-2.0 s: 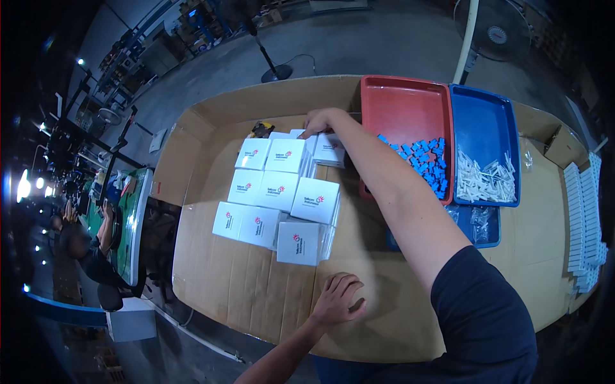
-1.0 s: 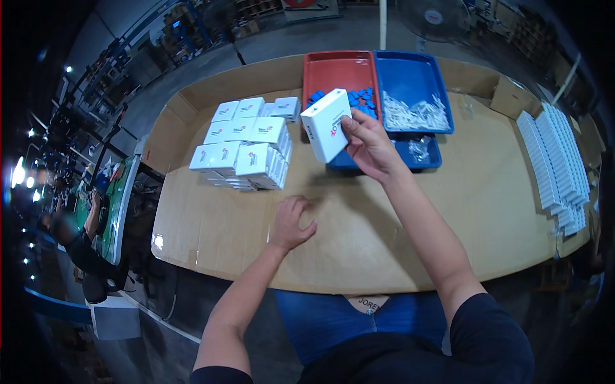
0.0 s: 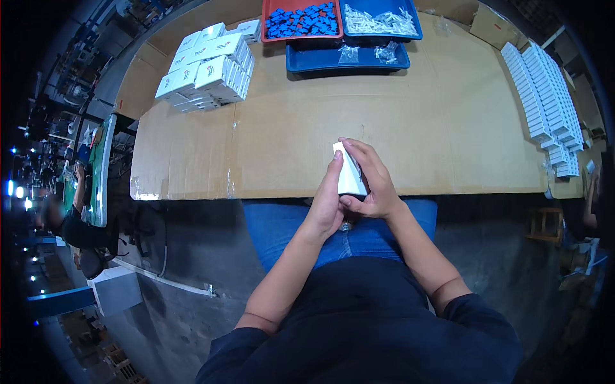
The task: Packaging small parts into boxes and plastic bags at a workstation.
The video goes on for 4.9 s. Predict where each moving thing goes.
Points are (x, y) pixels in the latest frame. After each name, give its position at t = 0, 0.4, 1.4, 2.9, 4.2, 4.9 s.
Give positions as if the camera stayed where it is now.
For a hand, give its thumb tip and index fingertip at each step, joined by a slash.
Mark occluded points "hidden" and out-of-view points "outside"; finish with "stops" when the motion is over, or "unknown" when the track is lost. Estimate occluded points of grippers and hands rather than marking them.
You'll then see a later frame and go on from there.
white plastic box with red logo: (349, 171) (340, 168) (328, 160) (323, 164) (322, 168) (333, 177)
left hand: (334, 154)/(357, 156) (328, 156)/(348, 157) (322, 149)/(330, 144) (329, 170)/(313, 145) (318, 176)/(313, 149) (310, 157)/(341, 153)
right hand: (341, 196)/(347, 142) (334, 190)/(337, 144) (341, 160)/(334, 133) (336, 163)/(329, 160) (330, 170)/(319, 166) (325, 201)/(325, 152)

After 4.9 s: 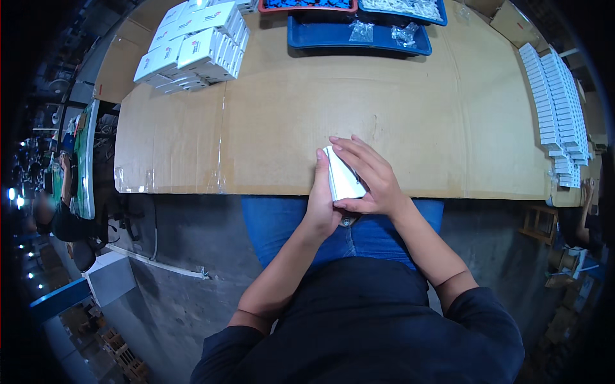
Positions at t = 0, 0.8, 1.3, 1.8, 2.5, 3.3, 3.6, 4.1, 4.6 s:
white plastic box with red logo: (343, 177) (319, 153) (327, 153) (322, 154) (334, 154) (334, 151) (336, 151) (328, 157) (331, 159)
left hand: (317, 151)/(352, 146) (310, 148)/(316, 135) (319, 146)/(335, 144) (313, 148)/(332, 151) (347, 176)/(319, 119) (325, 158)/(324, 122) (327, 162)/(329, 123) (314, 160)/(317, 123) (348, 172)/(319, 126)
right hand: (333, 205)/(336, 148) (336, 179)/(329, 147) (342, 171)/(338, 144) (340, 172)/(335, 147) (341, 161)/(336, 142) (341, 181)/(342, 145) (347, 181)/(347, 146) (345, 178)/(337, 148) (342, 164)/(334, 145)

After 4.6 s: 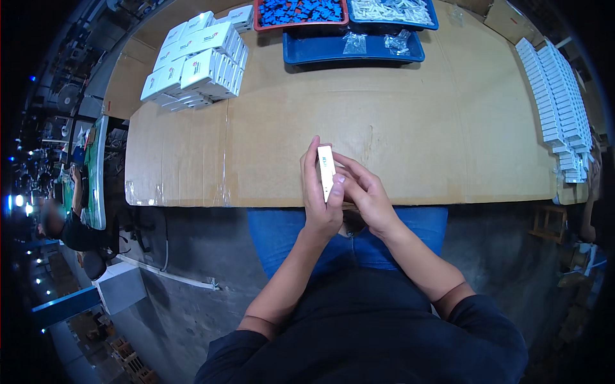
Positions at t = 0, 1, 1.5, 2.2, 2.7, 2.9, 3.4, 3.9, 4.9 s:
white plastic box with red logo: (327, 171) (324, 180) (323, 166) (341, 186) (346, 166) (324, 167) (326, 163) (330, 161) (327, 165)
left hand: (341, 183)/(315, 140) (310, 196)/(315, 149) (329, 190)/(306, 140) (313, 164)/(351, 160) (342, 176)/(341, 150) (308, 162)/(311, 145) (321, 158)/(333, 154) (320, 155)/(339, 161) (307, 155)/(317, 132)
right hand: (337, 176)/(331, 157) (329, 188)/(324, 158) (342, 171)/(334, 155) (335, 213)/(333, 168) (373, 156)/(343, 144) (348, 171)/(336, 149) (340, 184)/(336, 155) (345, 179)/(340, 157) (330, 190)/(331, 148)

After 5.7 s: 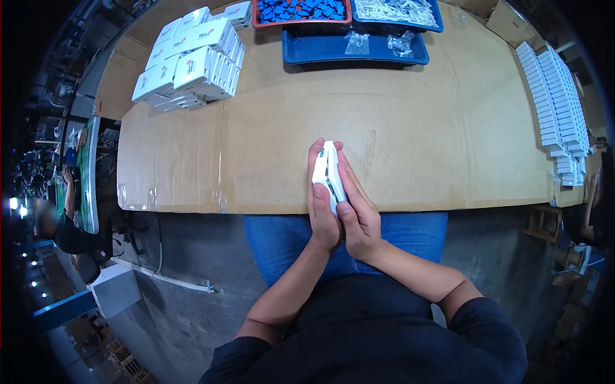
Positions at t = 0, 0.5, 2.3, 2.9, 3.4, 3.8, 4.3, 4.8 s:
white plastic box with red logo: (329, 175) (329, 174) (318, 175) (345, 196) (346, 174) (323, 178) (316, 182) (319, 182)
left hand: (315, 186)/(317, 140) (340, 201)/(306, 141) (319, 190)/(315, 147) (318, 172)/(354, 166) (353, 190)/(331, 153) (314, 173)/(319, 156) (311, 177)/(325, 171) (313, 176)/(327, 176)
right hand: (338, 201)/(337, 165) (340, 176)/(332, 157) (339, 187)/(332, 163) (334, 229)/(336, 168) (369, 181)/(347, 152) (341, 205)/(334, 170) (336, 200)/(331, 176) (339, 202)/(331, 180)

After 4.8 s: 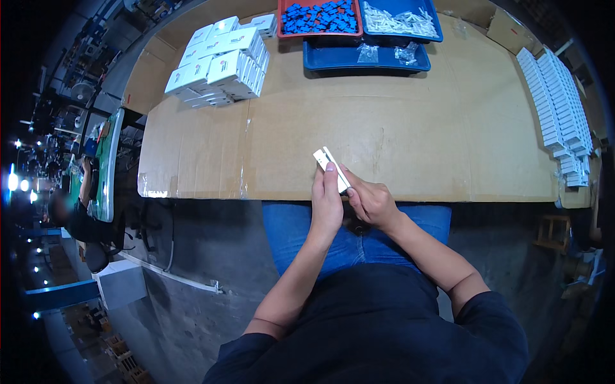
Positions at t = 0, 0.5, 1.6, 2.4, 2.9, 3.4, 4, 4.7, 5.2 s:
white plastic box with red logo: (332, 170) (329, 168) (340, 157) (341, 164) (340, 173) (343, 177) (335, 161) (356, 176) (353, 162)
left hand: (327, 163)/(340, 166) (326, 165)/(329, 149) (327, 163)/(332, 138) (341, 176)/(327, 141) (360, 187)/(335, 145) (337, 187)/(337, 151) (321, 159)/(333, 141) (335, 158)/(365, 159) (353, 164)/(339, 139)
right hand: (350, 188)/(344, 167) (348, 187)/(342, 162) (346, 184)/(347, 153) (354, 170)/(350, 151) (345, 176)/(344, 155) (349, 181)/(345, 160) (349, 188)/(350, 148) (348, 200)/(353, 152) (372, 154)/(355, 140)

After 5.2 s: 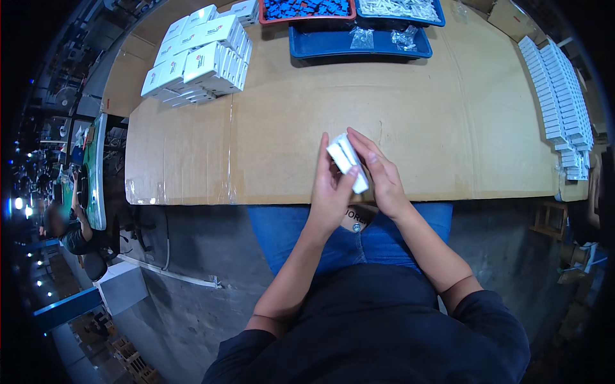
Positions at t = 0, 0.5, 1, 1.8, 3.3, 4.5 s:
white plastic box with red logo: (348, 162) (333, 159) (335, 159) (331, 163) (323, 168) (332, 184)
left hand: (348, 165)/(331, 136) (330, 155)/(336, 144) (331, 157)/(343, 153) (329, 169)/(316, 132) (308, 167)/(312, 134) (326, 204)/(319, 153)
right hand: (369, 155)/(350, 137) (349, 182)/(343, 151) (350, 180)/(345, 153) (351, 162)/(341, 151) (340, 179)/(335, 154) (337, 185)/(328, 163)

